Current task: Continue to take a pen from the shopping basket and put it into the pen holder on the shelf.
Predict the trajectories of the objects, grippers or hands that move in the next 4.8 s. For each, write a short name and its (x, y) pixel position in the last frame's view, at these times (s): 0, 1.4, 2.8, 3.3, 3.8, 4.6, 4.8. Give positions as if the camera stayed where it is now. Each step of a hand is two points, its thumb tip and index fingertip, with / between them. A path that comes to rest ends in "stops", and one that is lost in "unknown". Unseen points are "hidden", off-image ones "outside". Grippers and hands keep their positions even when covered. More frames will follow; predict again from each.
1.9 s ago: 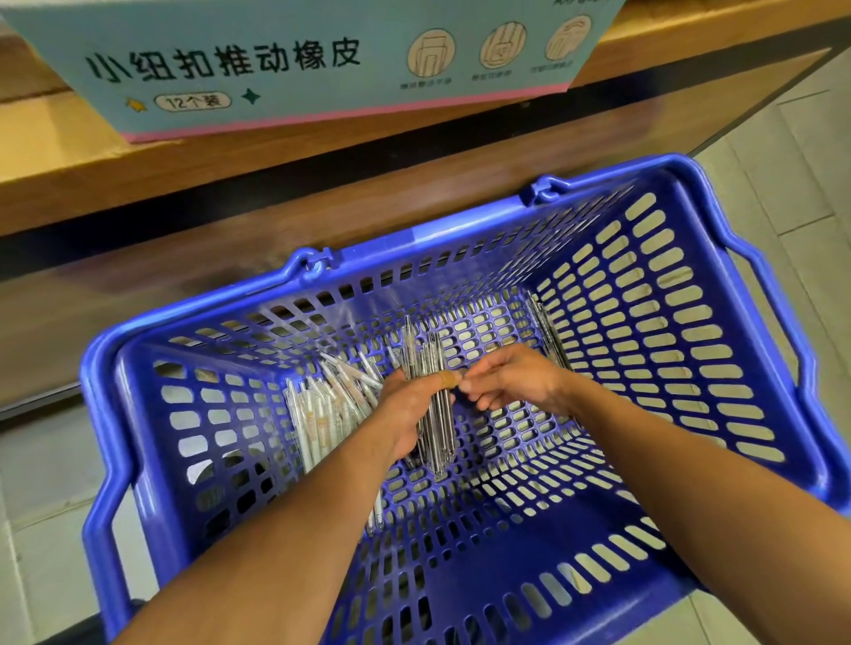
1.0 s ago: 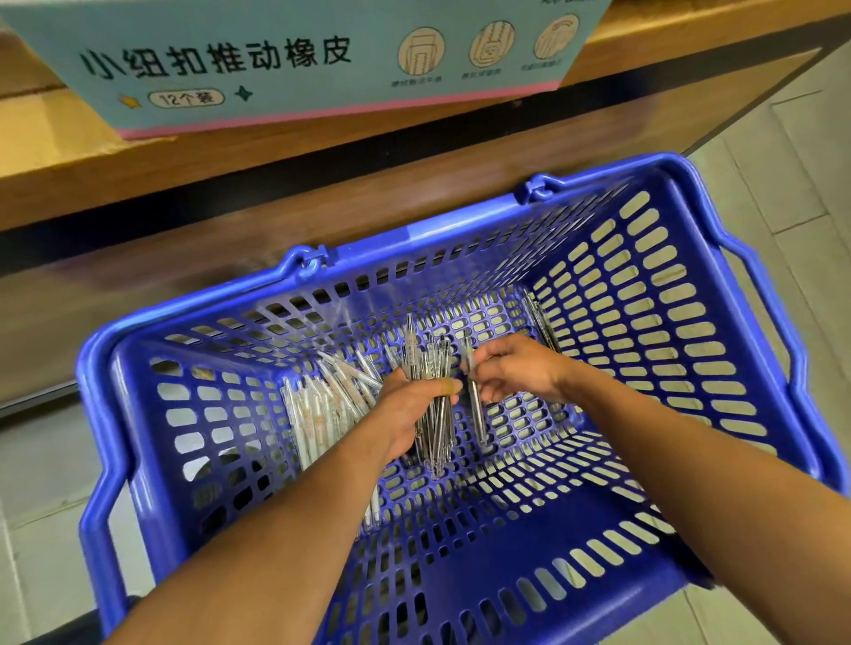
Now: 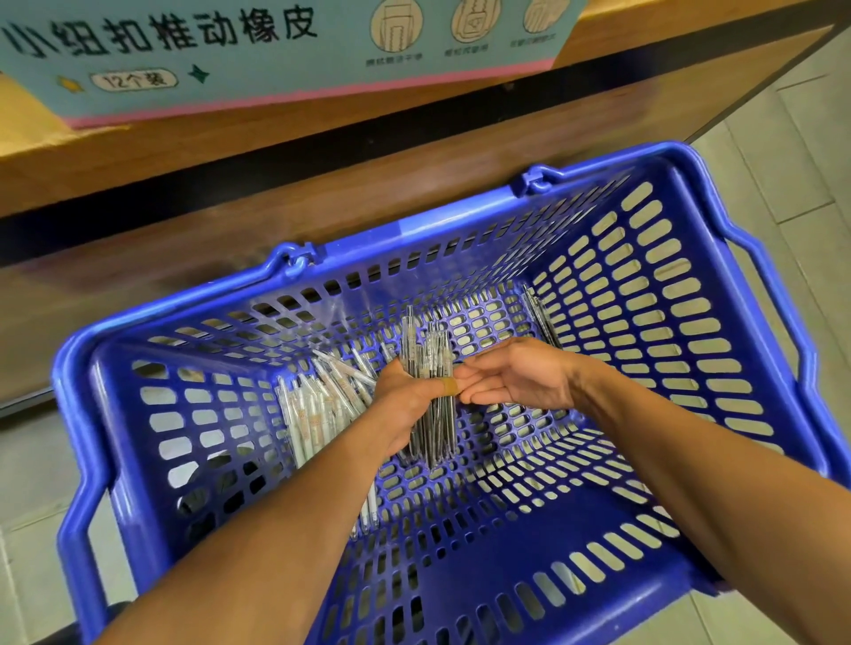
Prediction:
bundle of grey pens: (431, 395) (447, 386) (435, 396) (417, 411) hidden hidden hidden
grey pen: hidden hidden (521, 357) (545, 429) hidden hidden hidden
left hand: (463, 380)/(408, 358) (482, 387)/(454, 371) (481, 387)/(435, 361) (469, 423)/(440, 398) unknown
right hand: (465, 370)/(451, 378) (490, 363)/(497, 351) (510, 337)/(521, 349) (548, 402)/(544, 410) unknown

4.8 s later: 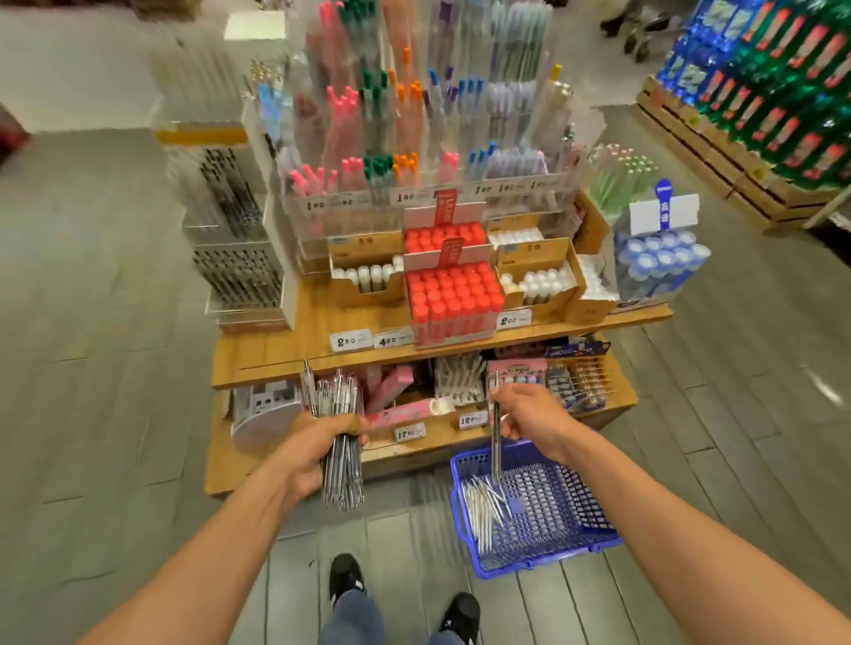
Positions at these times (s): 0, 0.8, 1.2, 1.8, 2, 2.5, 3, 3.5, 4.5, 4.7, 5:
bundle of grey pens: (339, 439) (93, 389) (115, 339) (149, 298) (150, 290) (153, 284) (155, 290) (154, 286) (149, 288) (146, 289) (145, 300)
grey pen: (496, 428) (234, 356) (224, 288) (226, 258) (223, 263) (227, 264) (228, 271) hidden hidden hidden hidden
grey pen: hidden hidden hidden hidden hidden hidden hidden hidden (173, 264) (167, 264) (198, 228)
left hand: (367, 434)/(367, 431) (120, 373)/(134, 373) (140, 327)/(148, 331) (173, 287)/(178, 289) (172, 279)/(177, 283) (176, 275)/(181, 279) (176, 280)/(183, 283) (177, 277)/(185, 278) (175, 289)/(177, 281) (172, 290)/(176, 282) (167, 296)/(180, 295)
right hand: (495, 395)/(489, 404) (234, 313)/(234, 328) (232, 252)/(238, 250) (227, 256)/(233, 254) (227, 256)/(232, 253) (227, 265)/(232, 260) (222, 264)/(234, 263) (168, 241)/(178, 250) (186, 234)/(177, 230) (183, 229)/(181, 233) (218, 187)/(227, 197)

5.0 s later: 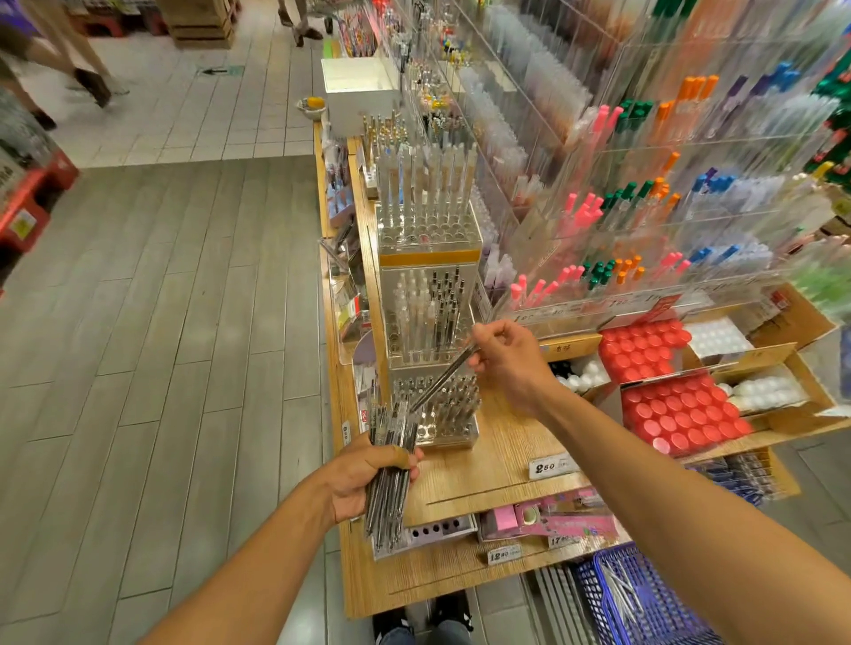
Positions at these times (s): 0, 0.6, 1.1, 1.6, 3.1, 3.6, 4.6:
bundle of grey pens: (390, 472) (371, 468) (376, 468) (374, 468) (366, 465) (366, 464) (383, 473)
grey pen: (444, 376) (433, 381) (427, 398) (426, 411) hidden hidden hidden
left hand: (422, 470)/(421, 458) (401, 461)/(404, 455) (403, 460)/(410, 457) (399, 458)/(407, 454) (395, 452)/(394, 446) (393, 449)/(396, 448) (409, 460)/(412, 455)
right hand: (472, 330)/(473, 337) (443, 361)/(447, 354) (430, 387)/(436, 380) (424, 401)/(425, 398) (431, 393)/(433, 386) (424, 398)/(425, 392) (404, 426)/(406, 431)

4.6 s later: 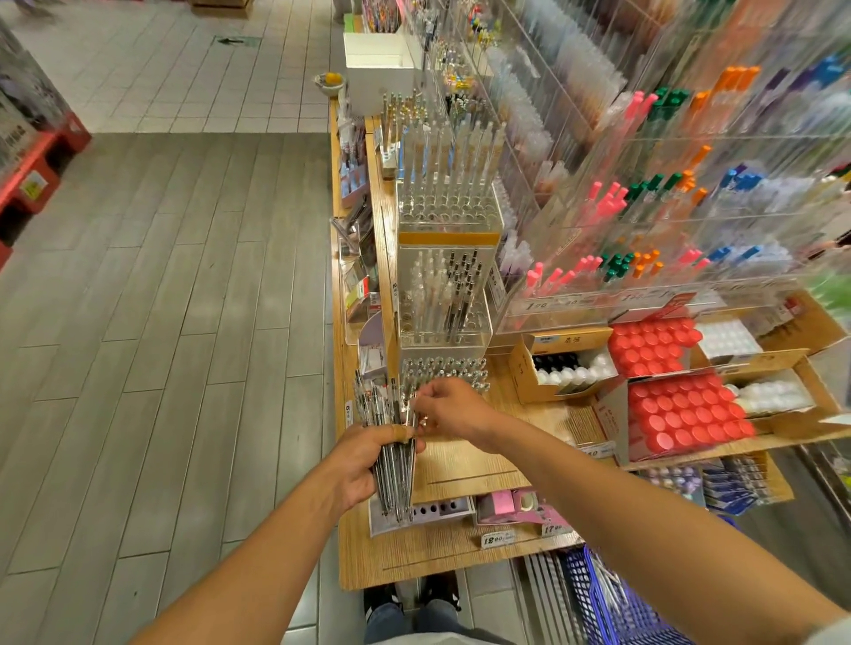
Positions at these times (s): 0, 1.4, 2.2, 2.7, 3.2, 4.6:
bundle of grey pens: (390, 448) (371, 443) (381, 447) (361, 442) (360, 444) (400, 452)
grey pen: (411, 436) (414, 394) hidden hidden hidden hidden
grey pen: hidden hidden (402, 416) (409, 368) (408, 391) hidden
left hand: (417, 437)/(419, 434) (394, 431)/(394, 426) (412, 436)/(410, 430) (382, 419)/(387, 421) (383, 424)/(385, 422) (429, 438)/(418, 428)
right hand: (412, 404)/(415, 409) (418, 383)/(420, 382) (402, 378)/(403, 381) (421, 327)/(421, 327) (415, 371)/(416, 369) (419, 417)/(420, 418)

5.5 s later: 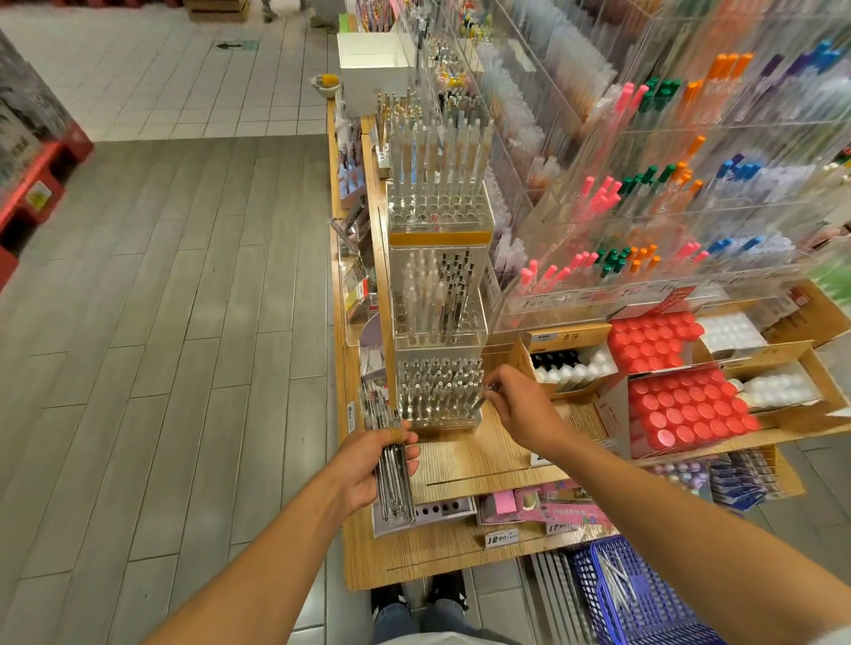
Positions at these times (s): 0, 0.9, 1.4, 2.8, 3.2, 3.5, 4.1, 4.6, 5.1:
grey pen: hidden hidden (419, 461) (473, 397) (473, 395) (470, 394) hidden hidden hidden
left hand: (409, 437)/(415, 431) (427, 444)/(432, 450) (434, 434)/(431, 441) (417, 430)/(421, 433) (422, 427)/(420, 430) (424, 425)/(422, 426) (416, 421)/(416, 425) (406, 425)/(411, 425) (415, 424)/(417, 419)
right hand: (486, 389)/(488, 386) (455, 451)/(456, 453) (426, 418)/(426, 421) (469, 401)/(473, 395) (469, 397)/(472, 388) (463, 396)/(469, 386) (460, 354)/(463, 355) (457, 383)/(462, 383) (449, 397)/(449, 388)

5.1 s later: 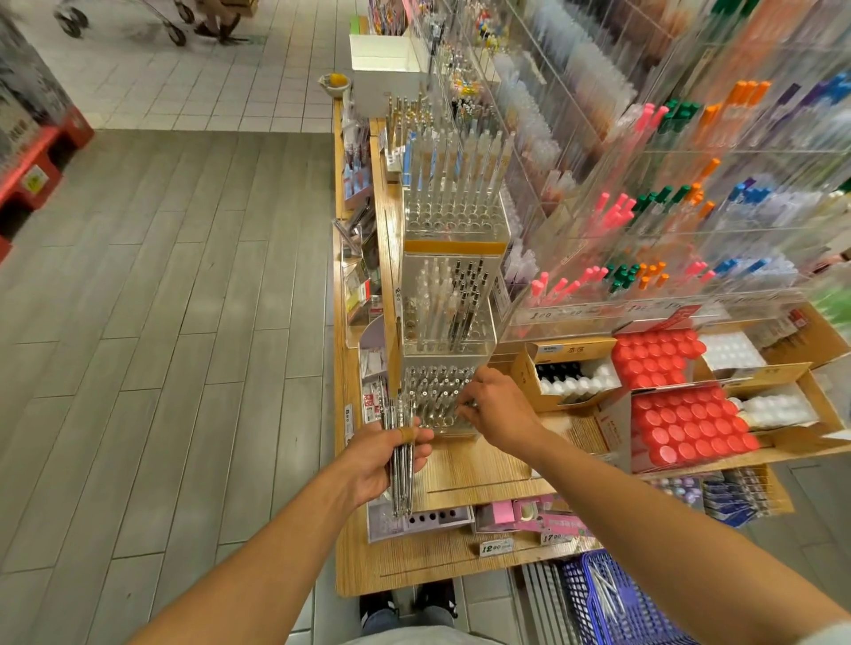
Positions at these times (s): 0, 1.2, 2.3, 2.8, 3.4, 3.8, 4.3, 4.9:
bundle of grey pens: (400, 456) (391, 451) (404, 457) (397, 462) (379, 458) (386, 462) (394, 459) (401, 460)
grey pen: hidden hidden hidden (424, 443) (452, 397) (444, 405) (439, 407) hidden
left hand: (422, 432)/(424, 426) (401, 427)/(404, 427) (419, 429)/(411, 429) (425, 420)/(433, 425) (386, 433)/(395, 428) (396, 434)/(405, 431) (411, 426)/(414, 419) (428, 427)/(435, 423)
right hand: (455, 406)/(456, 396) (475, 361)/(476, 359) (452, 406)/(449, 393) (429, 394)/(434, 394) (453, 382)/(457, 380) (447, 403)/(447, 394) (443, 408)/(442, 394) (425, 405)/(421, 405)

